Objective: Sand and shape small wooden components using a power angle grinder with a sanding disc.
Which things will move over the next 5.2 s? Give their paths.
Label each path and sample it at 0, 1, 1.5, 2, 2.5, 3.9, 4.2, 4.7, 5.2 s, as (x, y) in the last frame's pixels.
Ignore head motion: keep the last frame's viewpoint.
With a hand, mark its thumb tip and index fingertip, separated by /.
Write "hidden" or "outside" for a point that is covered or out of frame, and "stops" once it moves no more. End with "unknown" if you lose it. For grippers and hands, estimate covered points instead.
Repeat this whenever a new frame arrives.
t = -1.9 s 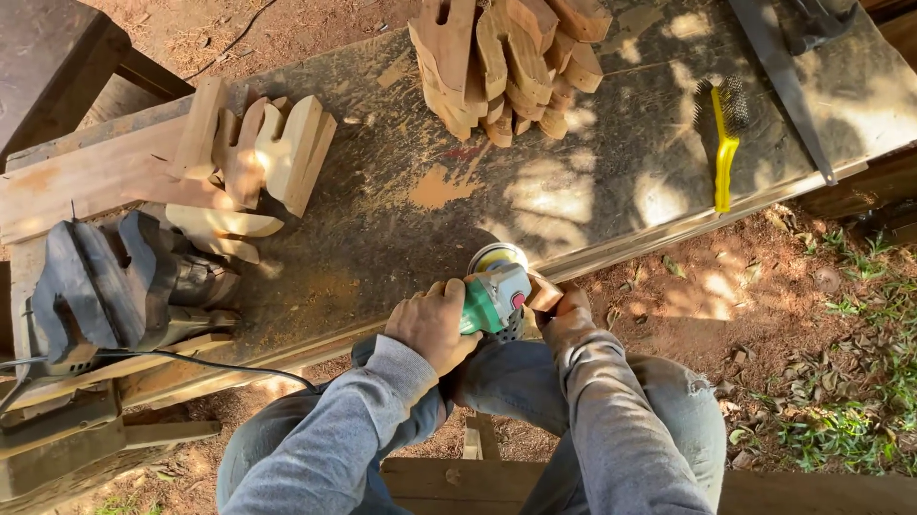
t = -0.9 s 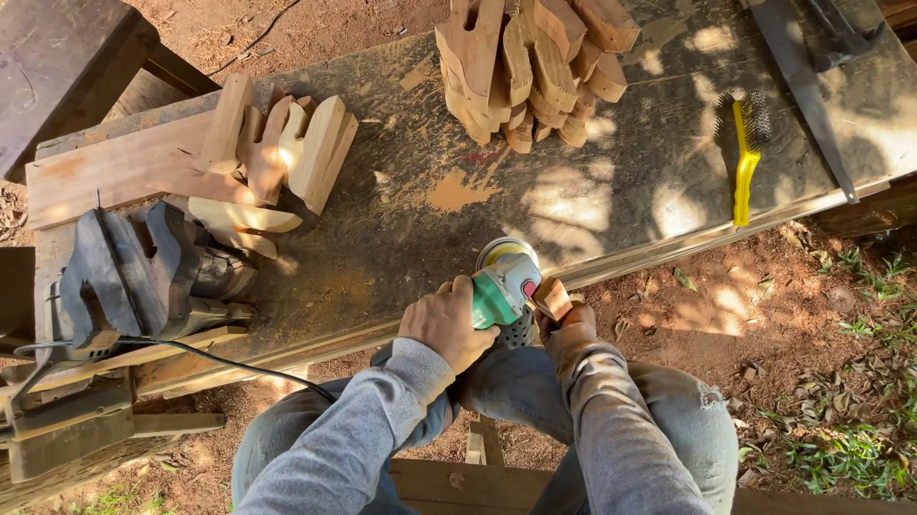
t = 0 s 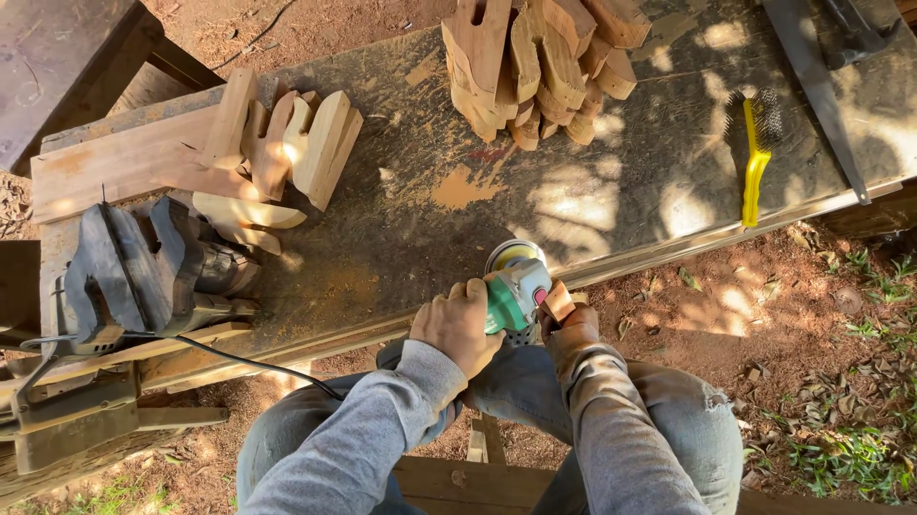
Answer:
green angle grinder with sanding disc: (509, 296) (492, 279) (488, 282) (485, 283) (466, 252) (408, 250) (412, 266) (439, 266) (464, 272)
notched reddish wooden piece: (557, 302) (553, 301) (555, 305) (553, 308) (573, 284) (568, 223) (564, 202) (552, 219) (537, 213)
left hand: (495, 330)/(473, 300) (492, 316)/(462, 298) (499, 320)/(465, 303) (498, 316)/(466, 301) (484, 291)/(452, 279) (448, 292)/(416, 278) (452, 304)/(426, 292) (459, 308)/(435, 294) (482, 310)/(459, 294)
right hand: (572, 304)/(553, 301) (568, 303)/(550, 299) (567, 301)/(550, 296) (557, 295)/(546, 297) (605, 294)/(564, 318) (552, 266)/(587, 203) (592, 230)/(579, 170) (574, 249)/(568, 185) (576, 236)/(550, 181)

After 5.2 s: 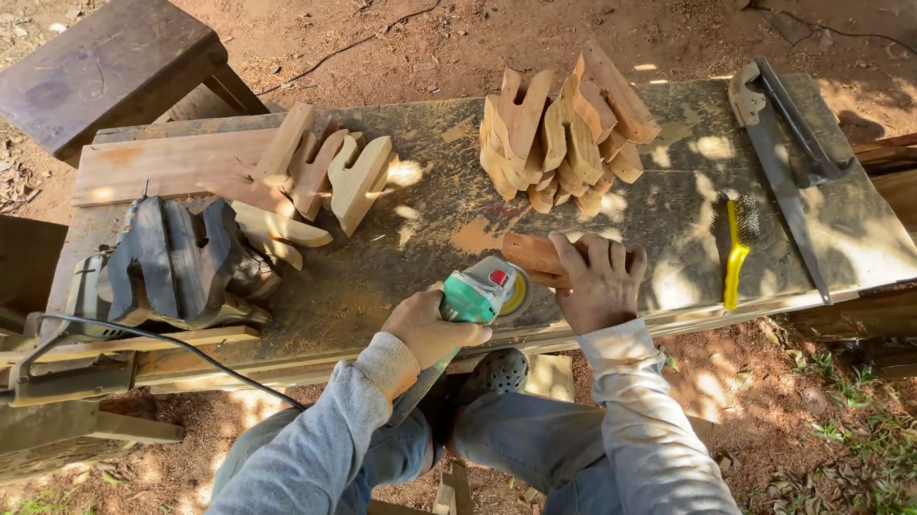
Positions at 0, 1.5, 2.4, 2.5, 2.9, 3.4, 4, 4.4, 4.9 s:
green angle grinder with sanding disc: (473, 296) (444, 272) (461, 285) (462, 283) (466, 280) (475, 285) (474, 282) (418, 252) (398, 245)
notched reddish wooden piece: (539, 259) (573, 252) (559, 264) (559, 260) (560, 257) (557, 255) (555, 255) (549, 275) (534, 287)
left hand: (486, 330)/(463, 317) (472, 307)/(451, 307) (489, 321)/(466, 308) (489, 321)/(466, 308) (492, 317)/(469, 303) (496, 320)/(475, 308) (494, 319)/(474, 308) (452, 282)/(432, 282) (440, 269)/(413, 274)
right hand: (569, 286)/(555, 233) (544, 303)/(571, 244) (554, 297)/(567, 236) (552, 299)/(568, 237) (544, 301)/(563, 244) (540, 304)/(558, 246) (539, 306)/(553, 253) (538, 298)/(551, 247) (539, 295)/(535, 259)

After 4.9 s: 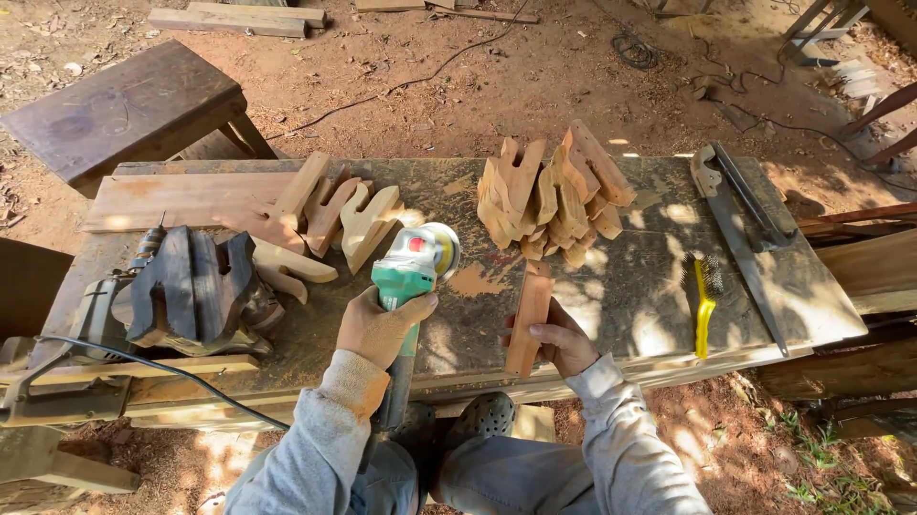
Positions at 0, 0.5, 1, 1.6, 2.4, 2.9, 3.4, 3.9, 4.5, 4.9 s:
green angle grinder with sanding disc: (405, 275) (374, 270) (374, 241) (310, 268) (311, 252) (435, 274) (370, 256) (383, 248) (411, 299) (437, 315)
notched reddish wooden piece: (529, 318) (522, 298) (480, 278) (428, 276) (452, 264) (430, 233) (325, 215) stops
notched reddish wooden piece: (602, 164) (602, 164) (602, 164) (602, 164) (602, 164) (602, 164) (602, 164) (588, 181) (486, 336) (494, 335)
left hand: (444, 297)/(416, 303) (419, 283)/(391, 292) (405, 267)/(383, 262) (349, 294)/(324, 280) (335, 262)/(309, 257) (450, 294)/(435, 273) (409, 269)/(372, 286) (427, 280)/(380, 284) (431, 323)/(400, 326) (457, 343)/(419, 338)
right hand: (531, 328)/(525, 298) (501, 336)/(528, 301) (478, 302)/(481, 294) (422, 292)/(435, 269) (480, 291)/(452, 290) (448, 261)/(446, 255) (501, 254)/(561, 232) (576, 212)/(617, 200) (486, 371)/(528, 322) (482, 371)/(519, 328)

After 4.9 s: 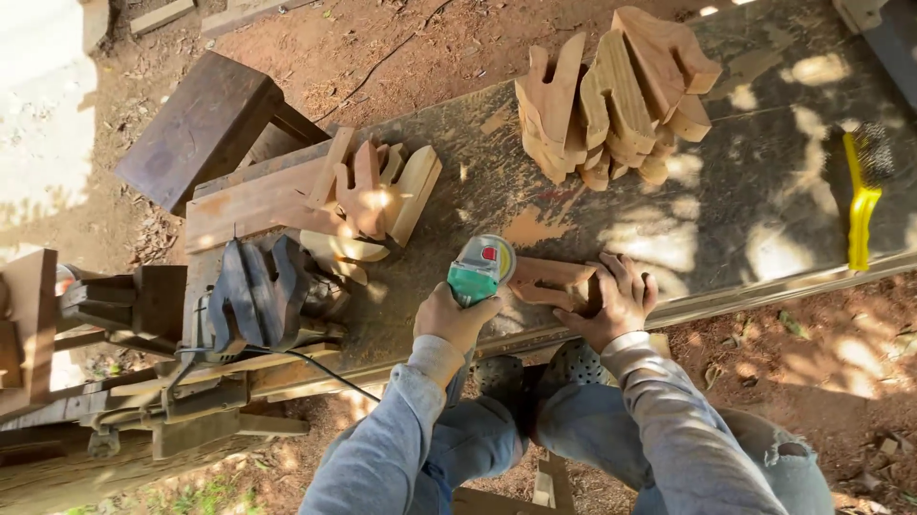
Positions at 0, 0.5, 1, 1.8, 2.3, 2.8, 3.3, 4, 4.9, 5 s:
green angle grinder with sanding disc: (476, 276) (480, 279) (505, 285) (540, 282) (545, 279) (492, 277) (524, 302) (531, 307) (484, 285) (479, 282)
left hand: (499, 303)/(466, 302) (505, 306)/(474, 305) (523, 316)/(489, 311) (561, 313)/(518, 305) (570, 307)/(524, 301) (521, 308)/(481, 304) (541, 334)/(502, 325) (549, 342)/(508, 330) (507, 315)/(477, 311) (505, 313)/(472, 311)

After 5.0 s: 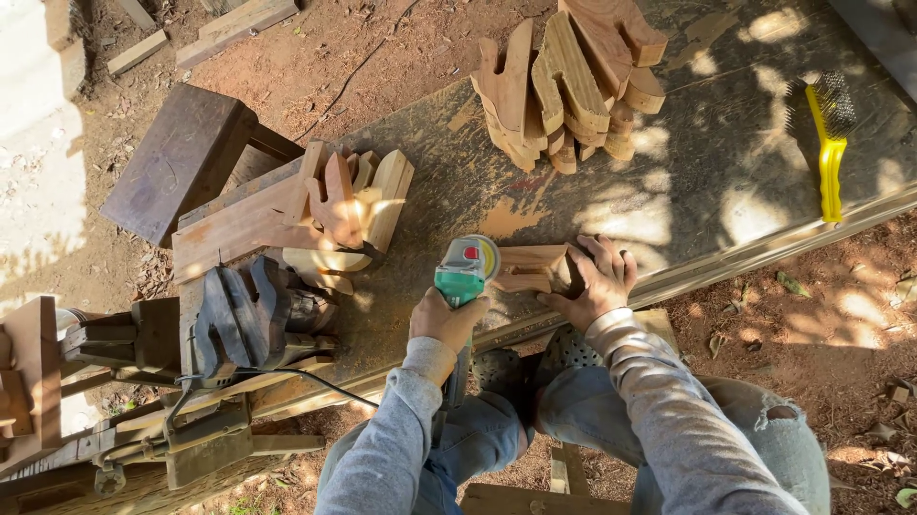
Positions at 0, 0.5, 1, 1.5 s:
green angle grinder with sanding disc: (461, 276) (484, 276) (515, 268) (522, 267)
left hand: (489, 303)/(459, 305) (508, 300)/(475, 302) (541, 297)/(500, 295) (547, 293)/(507, 291)

